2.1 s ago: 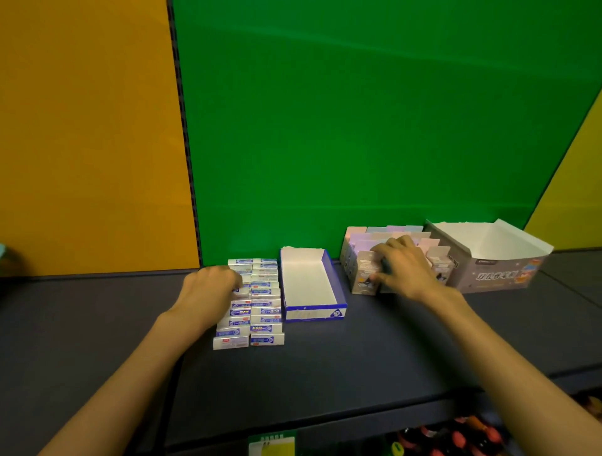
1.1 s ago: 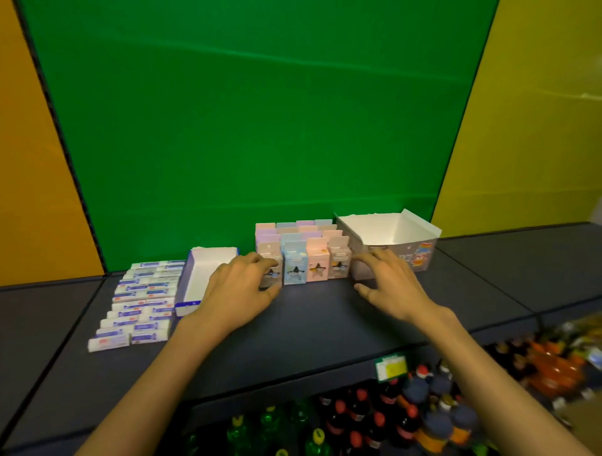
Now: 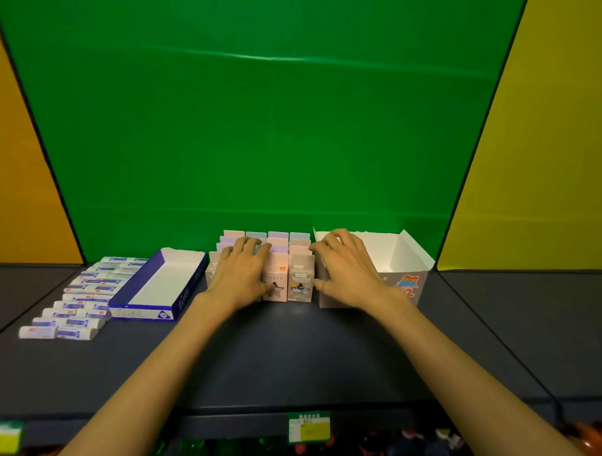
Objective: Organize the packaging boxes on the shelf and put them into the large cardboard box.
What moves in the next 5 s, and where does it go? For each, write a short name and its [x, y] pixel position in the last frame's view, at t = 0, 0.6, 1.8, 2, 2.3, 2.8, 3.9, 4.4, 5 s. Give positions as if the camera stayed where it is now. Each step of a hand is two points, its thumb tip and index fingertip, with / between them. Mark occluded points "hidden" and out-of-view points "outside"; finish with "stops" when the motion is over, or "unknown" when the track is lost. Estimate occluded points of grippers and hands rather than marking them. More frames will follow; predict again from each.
pink small packaging box: [277, 280] [273, 270] [370, 253] [371, 254] [375, 253] [373, 243] stops
gray small packaging box: [301, 280] [300, 279] [393, 251] [392, 254] stops
purple small packaging box: [278, 249] [278, 249] [278, 249] [278, 249] [278, 249] [278, 249] [280, 258] [299, 188] [350, 232]
pink small packaging box: [300, 250] [300, 250] [300, 250] [300, 250] [300, 250] [300, 250] [302, 271] [323, 210] [372, 256]
left hand: [274, 285]/[268, 242] [273, 278]/[264, 250] [364, 252]/[363, 235] [364, 254]/[362, 237] [366, 251]/[365, 233] [370, 234]/[361, 220] [283, 266]/[277, 241] [308, 191]/[297, 168] [354, 238]/[347, 214]
right hand: [311, 277]/[312, 243] [300, 282]/[300, 256] [394, 249]/[391, 233] [397, 248]/[392, 237] [398, 247]/[390, 232] [380, 232]/[377, 221] [302, 272]/[305, 250] [326, 212]/[325, 193] [374, 259]/[369, 241]

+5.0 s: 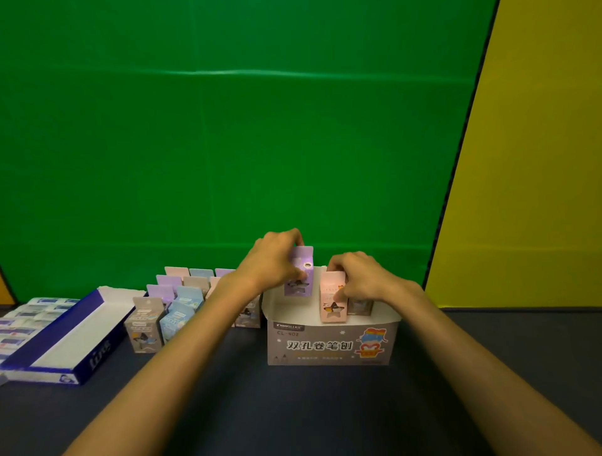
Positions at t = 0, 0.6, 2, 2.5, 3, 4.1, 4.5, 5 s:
purple small packaging box: [300, 272] [313, 293] stops
blue small packaging box: [176, 322] [176, 322] [179, 334] [156, 333] [41, 309] [279, 247] [290, 276] [288, 293]
gray small packaging box: [146, 326] [146, 326] [146, 326] [146, 326] [137, 332] [353, 275] [367, 296] [365, 297]
left hand: [306, 278]/[300, 248] [310, 291]/[308, 273] [168, 343]/[188, 295] [149, 344]/[150, 312] [55, 308]/[42, 282] [289, 249]/[280, 226] [296, 277]/[295, 251] [286, 278]/[289, 266]
right hand: [336, 302]/[330, 280] [340, 303]/[339, 280] [225, 292]/[227, 278] [196, 295]/[201, 285] [132, 338]/[150, 303] [353, 279]/[353, 253] [370, 297]/[365, 275] [370, 293]/[366, 278]

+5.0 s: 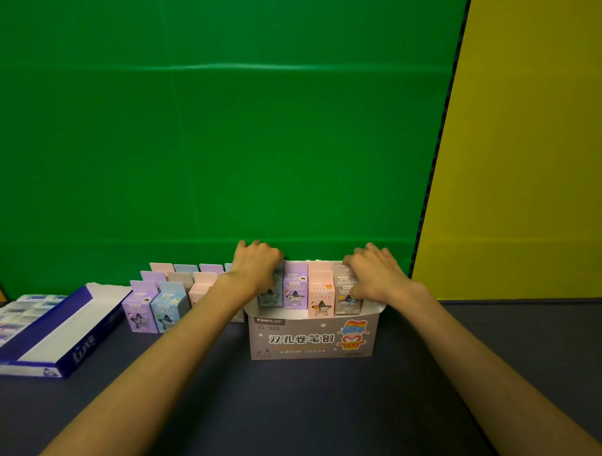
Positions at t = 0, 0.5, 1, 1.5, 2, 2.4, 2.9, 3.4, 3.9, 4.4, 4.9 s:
purple small packaging box: [140, 308] [140, 308] [140, 308] [140, 308] [140, 308] [133, 313] [100, 273] [222, 221] [284, 288] [295, 296] [282, 298]
blue small packaging box: [170, 307] [170, 307] [170, 307] [170, 307] [170, 307] [156, 310] [145, 305] [282, 242] [348, 260] [350, 270] [313, 268]
left hand: [269, 272]/[273, 260] [265, 273]/[276, 260] [264, 272]/[273, 260] [269, 263]/[271, 247] [149, 315]/[150, 265] [136, 324]/[133, 292] [113, 275]/[104, 248] [230, 223]/[217, 198] [287, 288]/[289, 264] [296, 292]/[300, 274] [286, 268]/[283, 246]
right hand: [353, 286]/[349, 271] [361, 282]/[356, 281] [359, 271]/[354, 274] [326, 260]/[326, 253] [216, 269]/[218, 254] [162, 308]/[171, 273] [152, 311]/[160, 283] [289, 251]/[294, 227] [349, 269]/[354, 245] [349, 279]/[354, 255] [316, 276]/[321, 253]

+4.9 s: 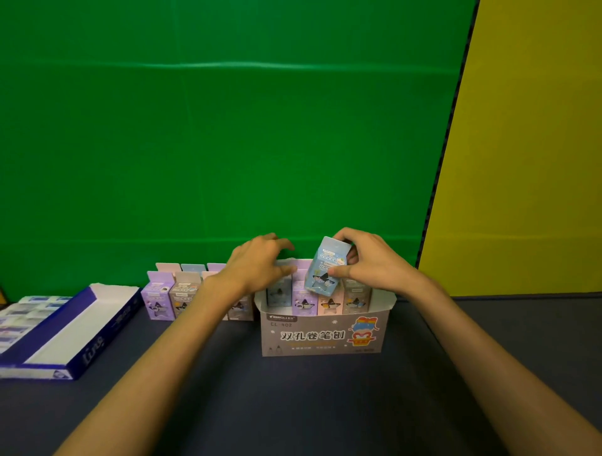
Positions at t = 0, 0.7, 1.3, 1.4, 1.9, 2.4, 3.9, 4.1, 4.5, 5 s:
blue small packaging box: [326, 266] [276, 284] [273, 288] stops
pink small packaging box: [209, 297] [209, 297] [209, 297] [209, 297] [207, 299] [189, 243] [333, 295] stops
gray small packaging box: [241, 307] [241, 307] [241, 307] [241, 307] [234, 301] [228, 257] [362, 294] stops
left hand: [297, 266]/[292, 245] [200, 269]/[200, 250] [210, 301]/[208, 264] [213, 307]/[211, 266] [209, 311]/[206, 282] [198, 255]/[187, 221] [333, 304]/[332, 273] [333, 304]/[330, 272] [332, 289]/[325, 264] [214, 278]/[212, 258]
right hand: [328, 274]/[332, 251] [278, 287]/[281, 263] [270, 259]/[265, 245] [250, 262]/[250, 247] [241, 300]/[240, 280] [230, 268]/[236, 243] [362, 306]/[361, 277] [361, 306]/[361, 278] [346, 296]/[350, 271] [269, 278]/[268, 258]

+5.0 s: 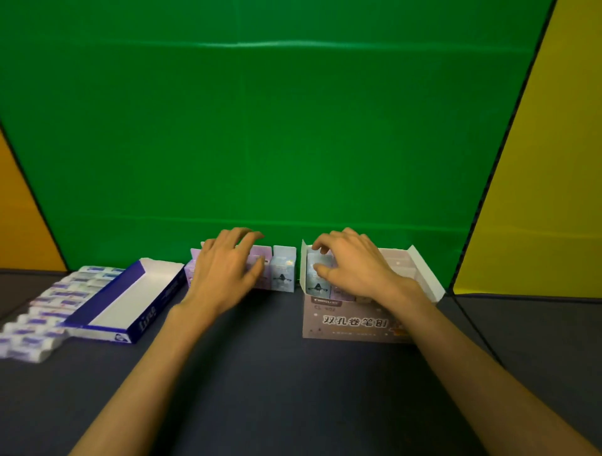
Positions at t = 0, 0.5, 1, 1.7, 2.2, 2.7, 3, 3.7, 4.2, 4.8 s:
purple small packaging box: [193, 266] [193, 266] [190, 278] [263, 219] [339, 261] [347, 282] [346, 282] [348, 283] [344, 289] [344, 289]
gray small packaging box: [226, 278] [226, 278] [225, 279] [317, 223] [407, 273] [403, 287] [403, 289] stops
left hand: [261, 259]/[258, 240] [207, 289]/[199, 243] [200, 284]/[187, 266] [269, 223]/[261, 197] [347, 264]/[344, 234] [352, 288]/[349, 261] [349, 287]/[347, 262] [352, 285]/[353, 257] [307, 254]/[301, 238] [255, 283]/[255, 251]
right hand: [314, 262]/[312, 243] [236, 273]/[239, 242] [222, 283]/[228, 256] [319, 235]/[318, 214] [413, 283]/[403, 258] [411, 300]/[404, 281] [412, 298]/[406, 280] [413, 301]/[405, 281] [353, 254]/[354, 241] [286, 257]/[290, 236]

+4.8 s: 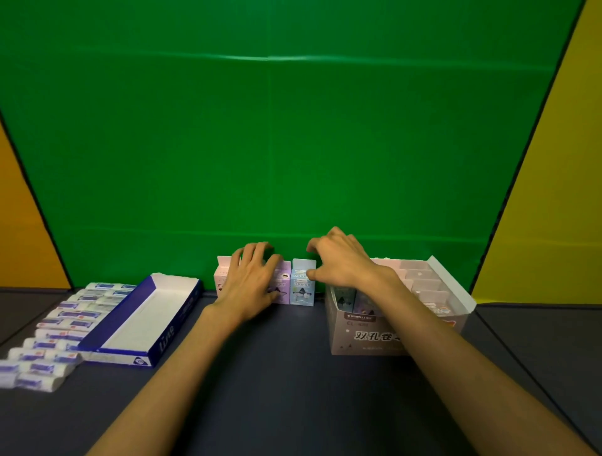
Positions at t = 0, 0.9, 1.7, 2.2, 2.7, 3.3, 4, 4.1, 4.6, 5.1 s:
purple small packaging box: [280, 283] [248, 271] [324, 231] [360, 275] [385, 298] [385, 303] stops
blue small packaging box: [302, 283] [293, 280] [376, 270] [407, 271] [425, 269] [426, 273] [357, 267] [355, 266] [359, 272] [346, 289]
left hand: [276, 298]/[275, 264] [258, 271]/[245, 238] [319, 233]/[311, 205] [355, 274]/[354, 248] [377, 312]/[382, 283] [370, 310]/[380, 287] [299, 266]/[296, 249] [290, 269]/[288, 252] [280, 272]/[278, 257] [263, 278]/[265, 264]
right hand: [310, 270]/[312, 249] [289, 284]/[290, 258] [376, 269]/[369, 244] [406, 267]/[398, 245] [424, 264]/[416, 239] [424, 271]/[417, 247] [360, 264]/[361, 241] [359, 264]/[358, 242] [365, 269]/[359, 251] [340, 298]/[338, 275]

